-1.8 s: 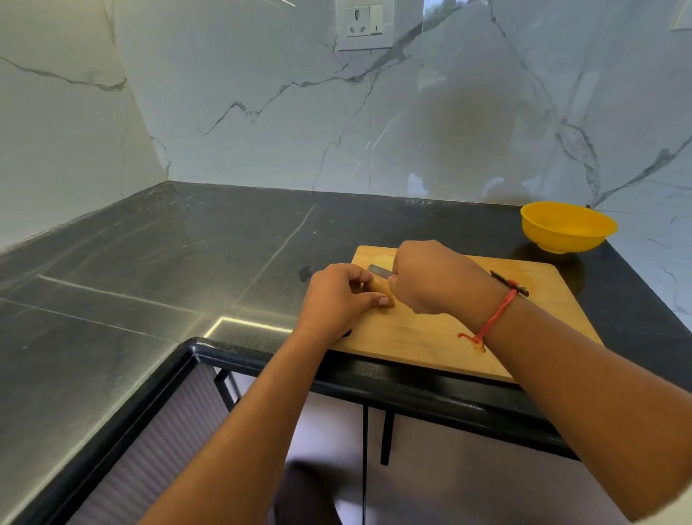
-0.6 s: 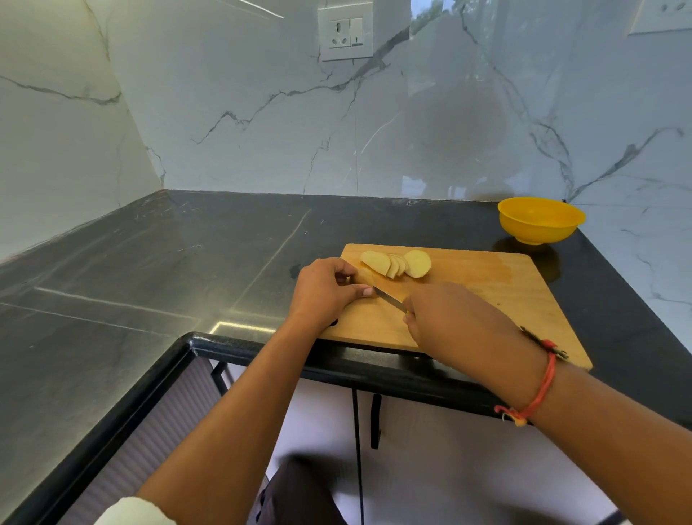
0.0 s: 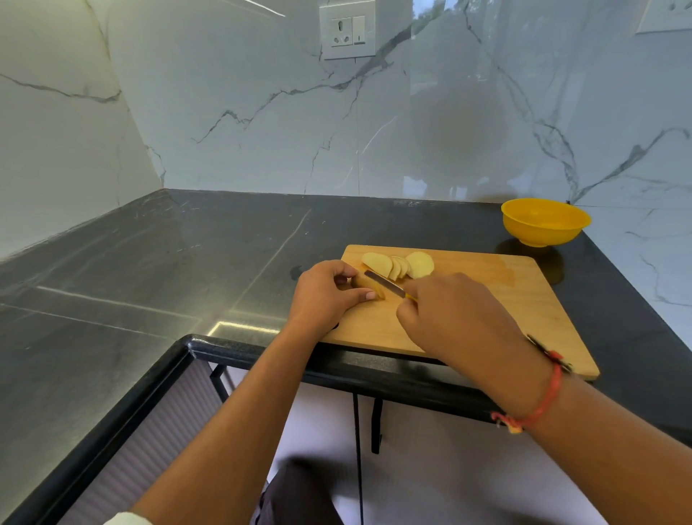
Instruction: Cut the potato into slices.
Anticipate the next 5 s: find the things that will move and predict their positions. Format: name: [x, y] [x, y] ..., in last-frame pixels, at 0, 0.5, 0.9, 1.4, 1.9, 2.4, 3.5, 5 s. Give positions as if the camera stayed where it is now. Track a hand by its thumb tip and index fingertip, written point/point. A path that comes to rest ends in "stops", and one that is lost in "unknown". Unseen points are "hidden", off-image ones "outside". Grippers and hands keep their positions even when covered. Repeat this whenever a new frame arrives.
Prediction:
yellow-handled knife: [398, 290] [370, 271] [367, 270] [364, 274] [388, 300] [401, 300] [372, 281] [386, 307]
left hand: [375, 292]/[357, 273] [373, 291]/[357, 279] [372, 290]/[359, 280] [368, 289]/[358, 282] [371, 290]/[356, 278] [374, 292]/[355, 275] [368, 291]/[359, 284] [357, 279]/[356, 263]
right hand: [400, 292]/[403, 299] [372, 278]/[380, 277] [371, 282]/[379, 278] [372, 290]/[377, 282] [399, 320]/[397, 311] [413, 316]/[406, 314] [378, 298]/[384, 293] [394, 317]/[394, 319]

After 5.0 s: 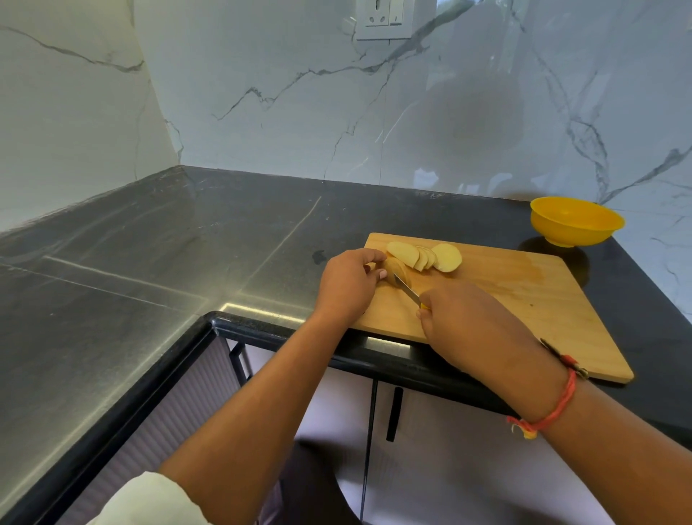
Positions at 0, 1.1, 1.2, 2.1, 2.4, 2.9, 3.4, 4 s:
yellow-handled knife: [414, 297] [445, 289] [446, 289] [449, 285] [443, 287] [438, 285] [411, 284] [403, 284]
potato chunk: [387, 270] [389, 276] [387, 280] [390, 282] [381, 285] stops
left hand: [384, 267]/[383, 251] [388, 279]/[388, 269] [389, 283]/[392, 275] [405, 274]/[400, 281] [393, 296]/[395, 269] [409, 293]/[390, 276] [400, 291]/[386, 272] [403, 289]/[388, 278]
right hand: [422, 307]/[421, 309] [449, 292]/[438, 282] [450, 293]/[439, 283] [454, 288]/[448, 289] [448, 287]/[441, 285] [440, 281]/[434, 276] [418, 287]/[416, 294] [408, 289]/[407, 291]

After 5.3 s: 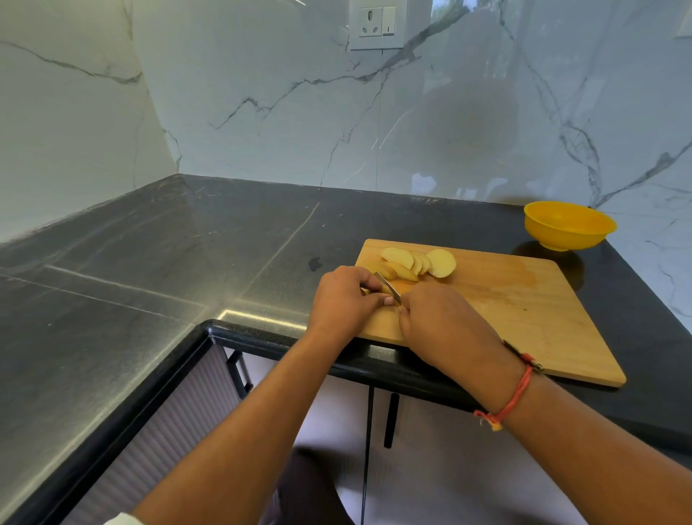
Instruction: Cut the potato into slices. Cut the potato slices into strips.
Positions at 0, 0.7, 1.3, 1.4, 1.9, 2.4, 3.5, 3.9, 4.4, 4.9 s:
yellow-handled knife: [394, 292] [431, 314] [471, 272] [473, 265] [488, 262] [501, 257] [476, 267] [472, 271] [483, 264] [510, 249]
potato chunk: [379, 291] [377, 288] [384, 287] [386, 286] [374, 284] [363, 283] stops
potato end slice with skin: [440, 263] [440, 263] [440, 263] [440, 263] [444, 262] [448, 259] [432, 309] [441, 310] [438, 276] [470, 285]
round potato slice: [424, 264] [424, 264] [424, 264] [424, 264] [435, 261] [444, 260] [436, 315] [449, 316] [439, 312] [439, 312]
left hand: [392, 296]/[383, 290] [390, 290]/[379, 279] [411, 279]/[399, 262] [411, 277]/[398, 260] [453, 279]/[446, 243] [457, 274]/[467, 252] [449, 318]/[440, 285] [457, 307]/[433, 295] [457, 271]/[448, 260] [477, 268]/[476, 269]
right hand: [404, 313]/[402, 312] [455, 331]/[443, 323] [479, 277]/[466, 269] [483, 270]/[472, 271] [497, 267]/[486, 265] [509, 265]/[496, 272] [483, 270]/[476, 266] [479, 272]/[473, 265] [492, 268]/[483, 267] [515, 256]/[504, 255]

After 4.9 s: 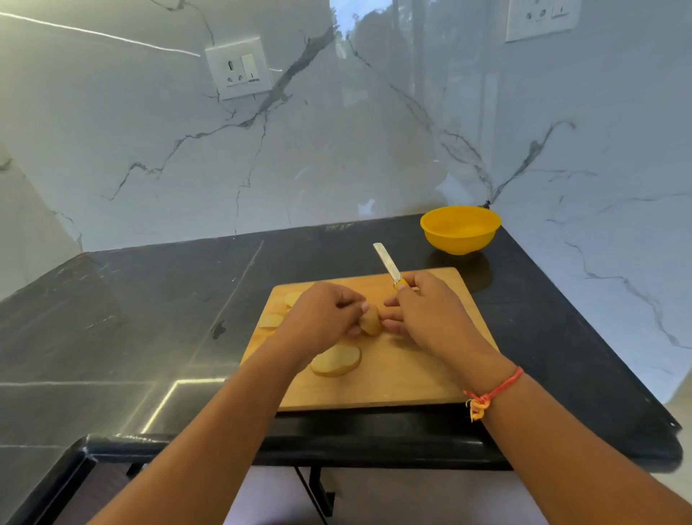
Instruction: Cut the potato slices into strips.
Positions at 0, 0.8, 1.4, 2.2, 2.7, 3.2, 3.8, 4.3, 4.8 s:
yellow-handled knife: [396, 275] [391, 302] [383, 295] [379, 306] [377, 306] [388, 321] [401, 326] [377, 307] [371, 305]
left hand: [367, 303]/[371, 302] [380, 321]/[367, 297] [375, 313]/[363, 304] [379, 312]/[363, 309] [377, 308]/[363, 309] [378, 308]/[364, 310] [378, 312]/[364, 307] stops
right hand: [401, 282]/[392, 282] [397, 305]/[395, 303] [390, 300]/[385, 292] [387, 315]/[391, 313] [386, 325]/[390, 311] [398, 347]/[397, 329] [414, 344]/[399, 321] [380, 314]/[383, 311] [369, 312]/[380, 314]

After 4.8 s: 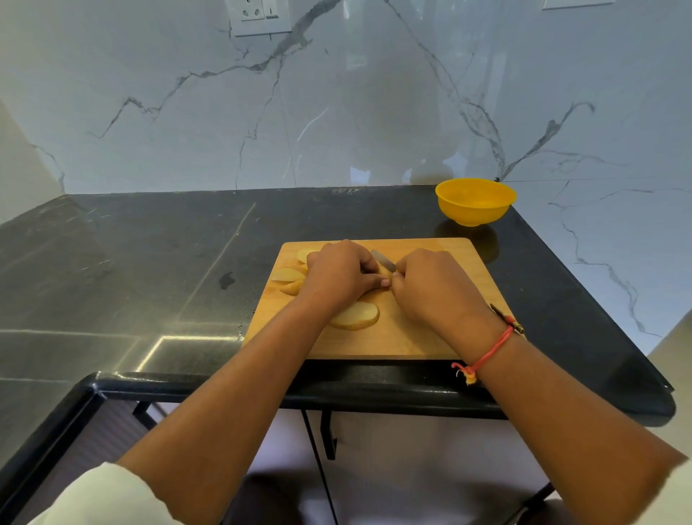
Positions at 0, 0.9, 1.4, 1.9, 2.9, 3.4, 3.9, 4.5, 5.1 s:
yellow-handled knife: [389, 264] [382, 262] [400, 283] [412, 291] [385, 273] [384, 270] [381, 267] [396, 284] [408, 263]
left hand: [390, 272]/[381, 271] [387, 269]/[378, 277] [390, 272]/[379, 276] [390, 273]/[380, 271] [386, 276]/[382, 277] [386, 275]/[381, 278] [380, 276]/[378, 278] [383, 274]/[376, 276] [381, 271]/[369, 256]
right hand: [388, 271]/[396, 274] [395, 281]/[393, 272] [416, 316]/[414, 301] [435, 324]/[416, 284] [388, 277]/[389, 273] [391, 285]/[389, 269] [394, 285]/[390, 277] [413, 309]/[406, 297] [456, 291]/[432, 270]

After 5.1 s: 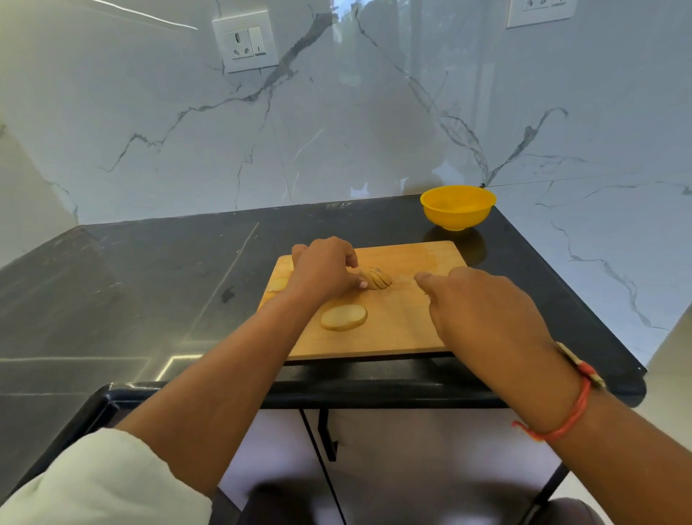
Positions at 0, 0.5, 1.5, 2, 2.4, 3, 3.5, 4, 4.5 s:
yellow-handled knife: [392, 267] [401, 250] [381, 261] [381, 260] [389, 256] [399, 259] [399, 277] [389, 276] [407, 297]
potato end slice with skin: [373, 278] [376, 278] [333, 275] [334, 271] hidden hidden hidden hidden hidden
round potato slice: [344, 316] [344, 316] [344, 316] [348, 313] [378, 288] [385, 282] stops
left hand: [370, 277]/[358, 264] [367, 282]/[387, 269] [328, 266]/[343, 262] [352, 325]/[356, 301] [390, 290]/[372, 270] [397, 288]/[378, 276] stops
right hand: [433, 289]/[411, 272] [404, 256]/[402, 249] [387, 263]/[385, 259] [388, 264]/[386, 261] [397, 261]/[394, 262] [406, 265]/[401, 264] [403, 277]/[402, 273] [395, 294]/[401, 287] [421, 340]/[419, 318]

